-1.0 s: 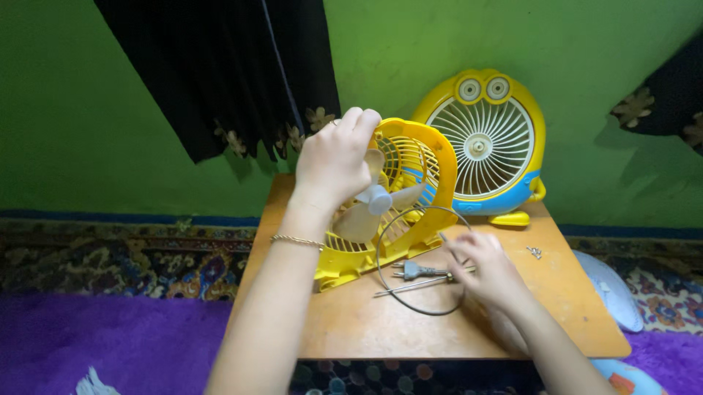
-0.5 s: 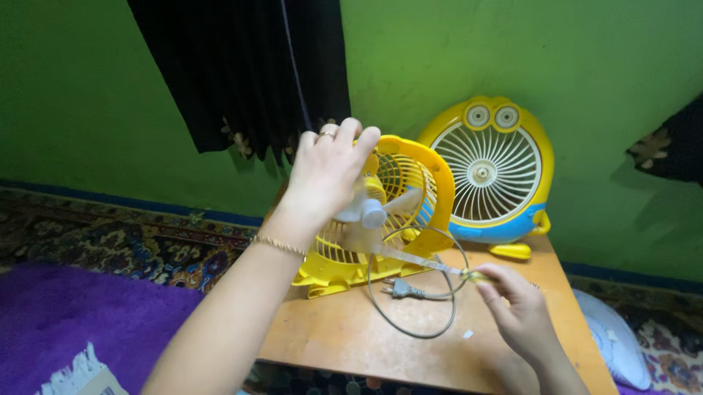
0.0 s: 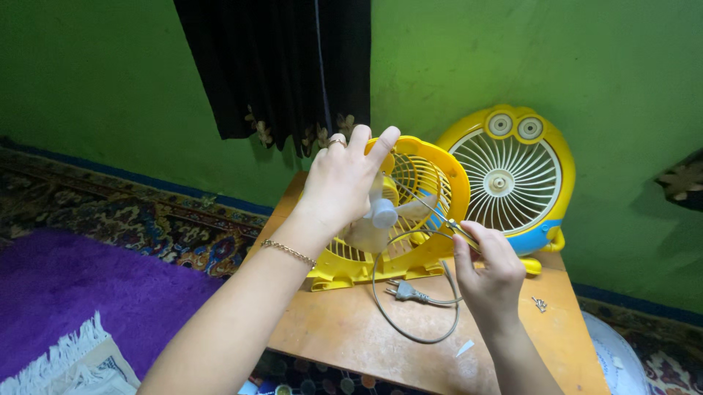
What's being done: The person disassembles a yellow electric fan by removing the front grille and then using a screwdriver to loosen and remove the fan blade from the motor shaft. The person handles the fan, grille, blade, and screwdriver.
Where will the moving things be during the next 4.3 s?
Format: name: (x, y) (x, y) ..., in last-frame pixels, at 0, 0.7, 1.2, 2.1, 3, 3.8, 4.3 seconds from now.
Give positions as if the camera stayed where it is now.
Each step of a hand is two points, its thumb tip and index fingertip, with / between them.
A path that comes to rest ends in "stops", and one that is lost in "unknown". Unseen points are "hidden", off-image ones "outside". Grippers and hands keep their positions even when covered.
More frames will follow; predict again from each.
yellow-handled screwdriver: (444, 218) (449, 210) (444, 212) (426, 215) (419, 217) (433, 312) (397, 309)
right hand: (458, 236)/(466, 222) (468, 226)/(472, 216) (461, 227)/(466, 216) (439, 237)/(438, 223) (426, 243)/(414, 228) (460, 319)/(455, 309) (424, 280)/(423, 271)

